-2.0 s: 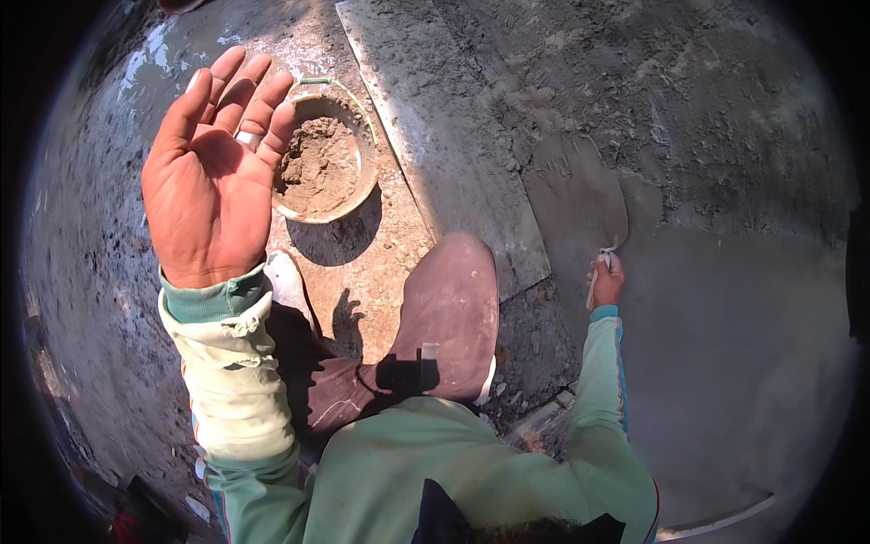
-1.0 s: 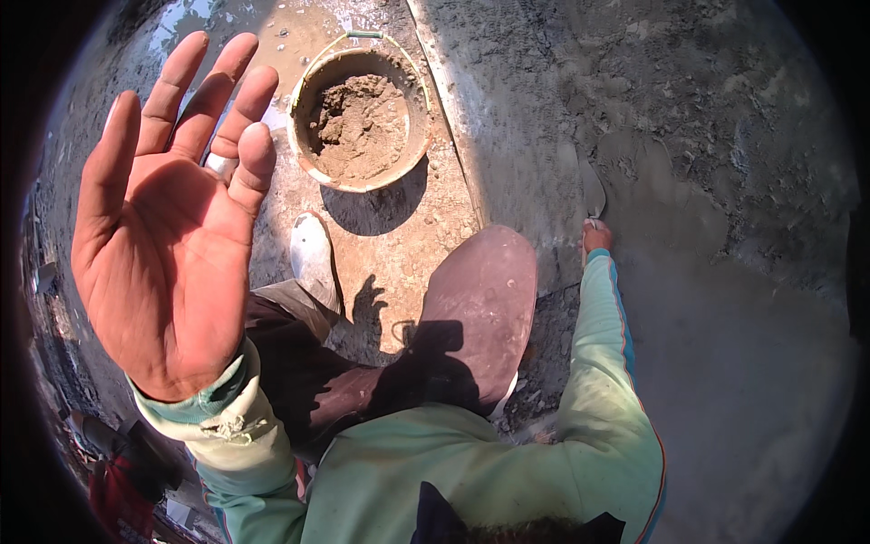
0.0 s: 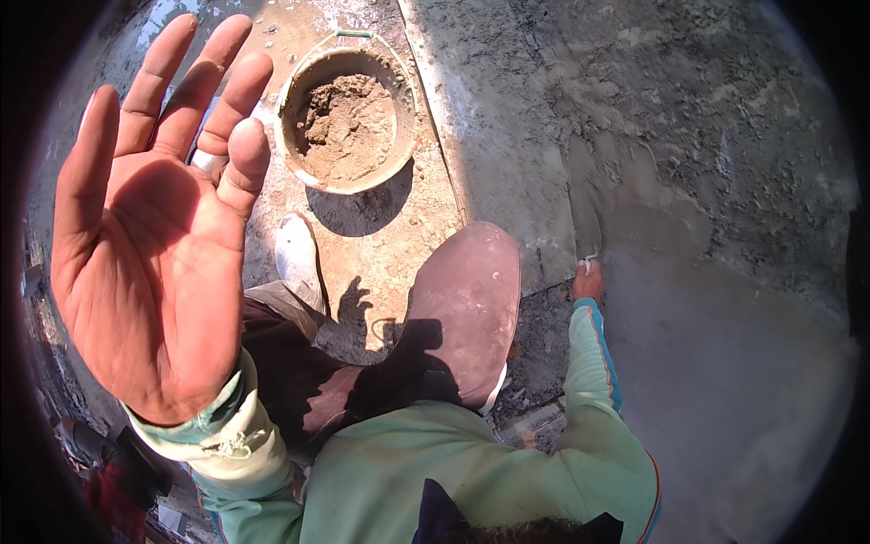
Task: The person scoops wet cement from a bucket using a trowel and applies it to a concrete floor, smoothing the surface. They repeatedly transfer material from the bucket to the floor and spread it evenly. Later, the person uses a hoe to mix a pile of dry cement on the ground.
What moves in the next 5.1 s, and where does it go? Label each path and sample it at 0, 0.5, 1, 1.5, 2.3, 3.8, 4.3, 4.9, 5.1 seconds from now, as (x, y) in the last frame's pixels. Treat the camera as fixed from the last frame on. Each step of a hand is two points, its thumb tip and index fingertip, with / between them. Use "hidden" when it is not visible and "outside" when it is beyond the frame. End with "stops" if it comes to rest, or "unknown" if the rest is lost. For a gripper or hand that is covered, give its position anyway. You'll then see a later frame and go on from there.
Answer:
metal trowel with wooden handle: (586, 235) (617, 211) (507, 126) (351, 156) (610, 161) (558, 135) (614, 162) (552, 147) (551, 109)
left hand: (108, 100)/(205, 29) (162, 51)/(259, 10) (97, 95)/(161, 36) (77, 107)/(130, 49) unknown
right hand: (579, 259)/(587, 258) (607, 234)/(612, 232) (529, 172)/(533, 163) (364, 166)/(378, 160) (616, 157)/(609, 163) (553, 153)/(561, 150) (604, 185)/(603, 179) (541, 169)/(550, 161) (547, 128)/(554, 127)

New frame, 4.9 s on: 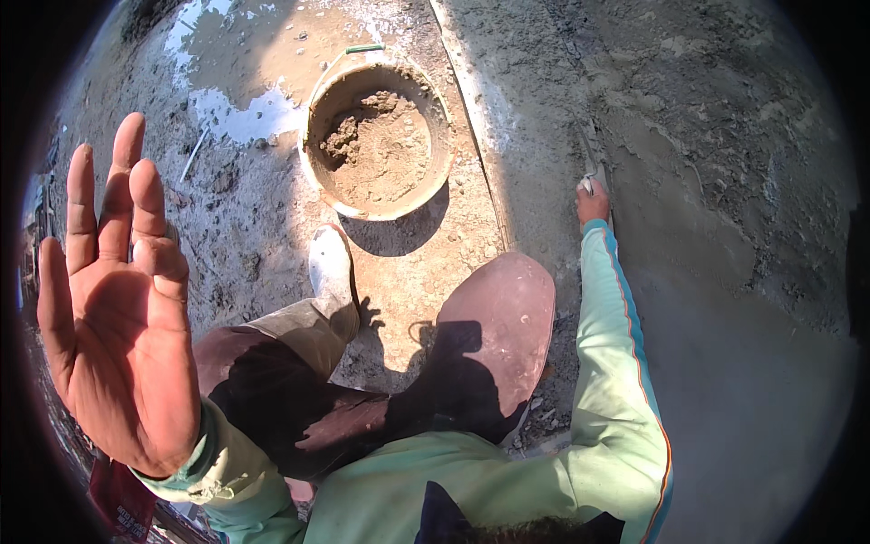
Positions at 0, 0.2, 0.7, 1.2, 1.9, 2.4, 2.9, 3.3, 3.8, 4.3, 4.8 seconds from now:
metal trowel with wooden handle: (590, 163) (589, 122) (610, 173) (602, 143) (612, 177) (539, 132) (371, 164) (369, 181) (386, 192) (759, 309) (662, 184)
left hand: (54, 260)/(98, 150) (73, 302)/(84, 202) (46, 301)/(86, 182) (63, 265)/(106, 151) (93, 203)/(159, 103) (86, 164)/(158, 77) (108, 133)/(166, 71) (70, 154)/(117, 85) (102, 107)/(143, 67) (217, 4)/outside (222, 31)/(253, 18)
right hand: (579, 185)/(588, 177) (585, 142)/(592, 141) (597, 188)/(597, 185) (598, 159)/(594, 161) (602, 197)/(610, 194) (552, 185)/(561, 170) (394, 173)/(400, 174) (389, 195)/(398, 192) (439, 248)/(447, 226) (755, 329)/(744, 328) (652, 205)/(645, 213)

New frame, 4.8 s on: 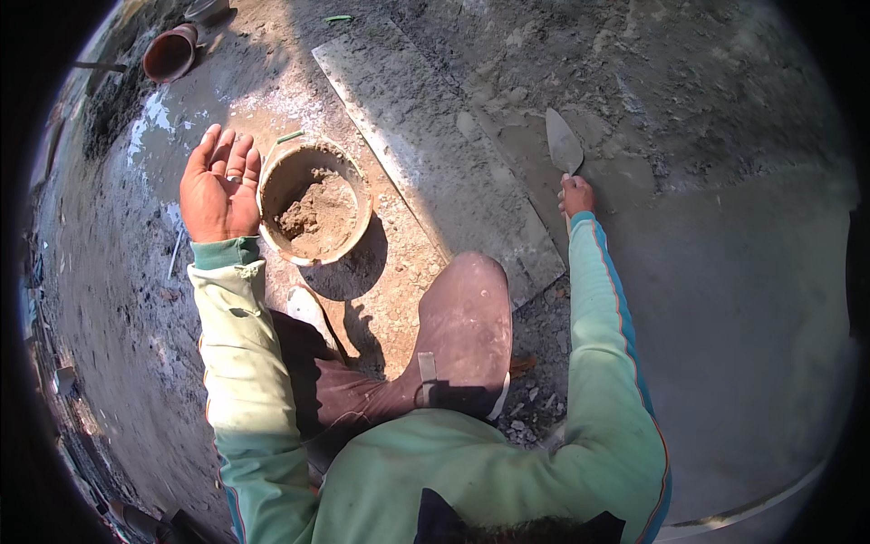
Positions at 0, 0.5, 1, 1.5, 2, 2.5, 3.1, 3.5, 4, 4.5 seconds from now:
metal trowel with wooden handle: (565, 155) (635, 197) (359, 169) (325, 225) (321, 221) (340, 228) (317, 237) (557, 204) (650, 217) (653, 216)
left hand: (207, 136)/(220, 127) (215, 116)/(229, 110) (144, 164)/(161, 149) (108, 185)/(127, 161) (82, 177)/(98, 145) (88, 182)/(94, 153) (90, 172)/(100, 145) (137, 124)/(145, 107) (192, 86)/(202, 73) (198, 91)/(204, 78)
right hand: (563, 176)/(562, 186) (625, 221)/(624, 224) (393, 174)/(399, 171) (343, 217)/(348, 217) (337, 224)/(351, 224) (364, 221)/(370, 216) (344, 263)/(357, 250) (594, 235)/(587, 244) (643, 236)/(644, 237) (643, 240)/(636, 238)

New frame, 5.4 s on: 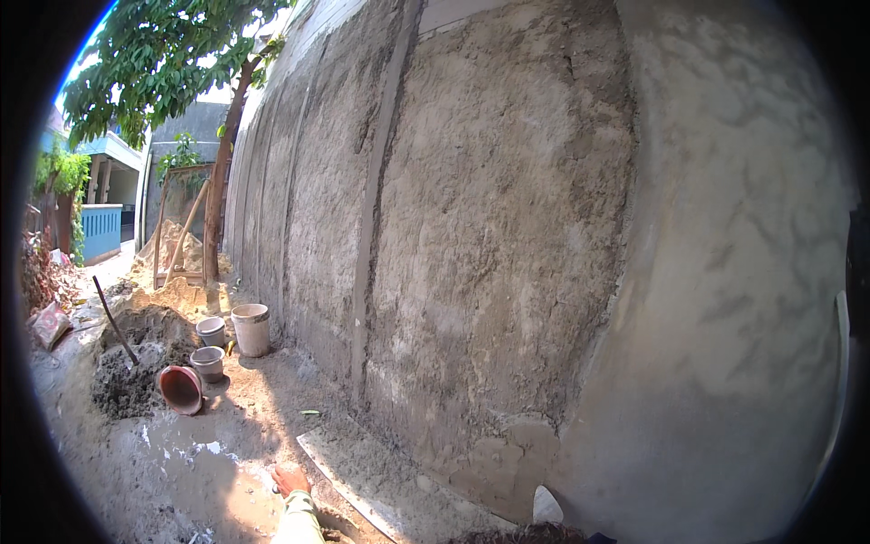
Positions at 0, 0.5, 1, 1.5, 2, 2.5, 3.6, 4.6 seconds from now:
metal trowel with wooden handle: (548, 511) (483, 525) outside outside outside outside (629, 410) (576, 438)
cement bucket with yellow wire handle: (324, 541) (324, 541) outside outside (365, 541) (355, 542) (339, 535) (339, 535)
left hand: (297, 466)/(278, 464) (296, 528)/(283, 530) (299, 540)/(292, 542) outside outside outside (250, 513)/(242, 503) (364, 468)/(357, 458)
right hand: (557, 521)/(555, 528) (487, 532)/(491, 535) outside outside outside outside (644, 425)/(642, 436) (580, 459)/(573, 466)

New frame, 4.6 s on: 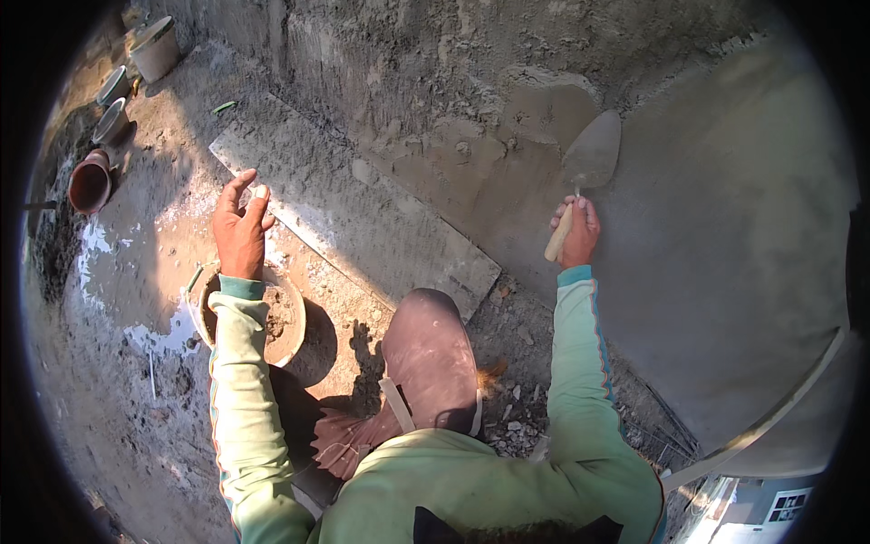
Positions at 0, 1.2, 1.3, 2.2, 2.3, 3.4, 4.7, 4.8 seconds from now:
metal trowel with wooden handle: (586, 166) (529, 204) (535, 231) (312, 279) (295, 273) (308, 339) (530, 125) (496, 129)
cement bucket with yellow wire handle: (258, 316) (258, 316) (258, 316) (265, 317) (280, 308) (303, 312) (265, 317) (265, 318)
left hand: (262, 189)/(253, 171) (224, 196)/(219, 182) (202, 200)/(201, 185) (215, 320)/(210, 311) (227, 316)/(223, 300) (261, 327)/(251, 296) (218, 339)/(212, 327) (219, 339)/(213, 327)
right hand: (582, 199)/(570, 203) (534, 229)/(532, 237) (534, 253)/(537, 259) (352, 293)/(356, 285) (324, 280)/(329, 277) (318, 341)/(328, 338) (544, 157)/(540, 164) (505, 157)/(506, 165)

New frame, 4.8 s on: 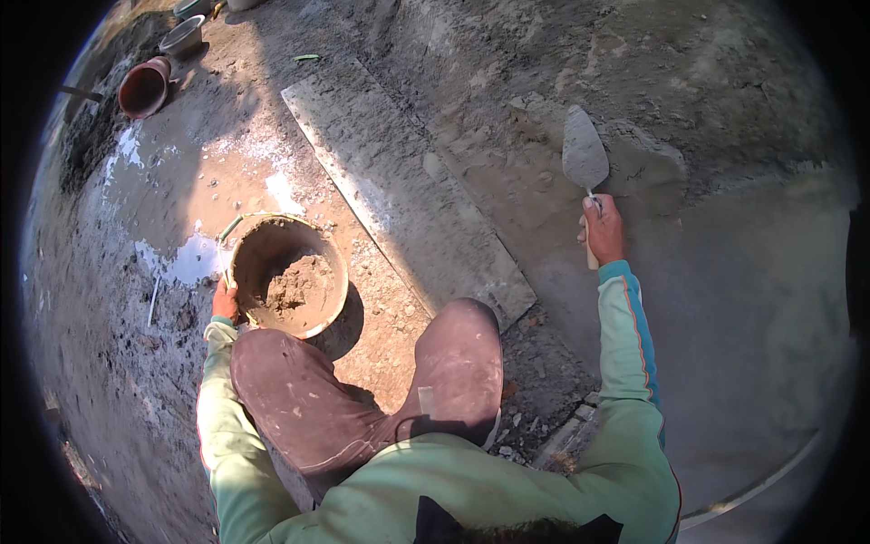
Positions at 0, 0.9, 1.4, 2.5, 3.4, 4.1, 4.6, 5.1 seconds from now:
metal trowel with wooden handle: (587, 169) (577, 220) (636, 177) (615, 131) (608, 203) (590, 200) (551, 260) (324, 313)
cement bucket with yellow wire handle: (287, 277) (289, 273) (293, 272) (295, 269) (288, 274) (285, 268) (304, 271) (325, 289)
left hand: (234, 286)/(231, 272) (233, 284)/(231, 271) (235, 281)/(234, 268) (236, 279)/(234, 267) (230, 280)/(230, 269) (229, 279)/(228, 267) (253, 279)/(251, 264) (282, 305)/(276, 276)
right hand: (588, 198)/(585, 205) (584, 246)/(596, 245) (633, 213)/(635, 214) (626, 147)/(640, 145) (610, 230)/(601, 234) (596, 226)/(606, 230) (545, 279)/(550, 266) (343, 324)/(347, 323)

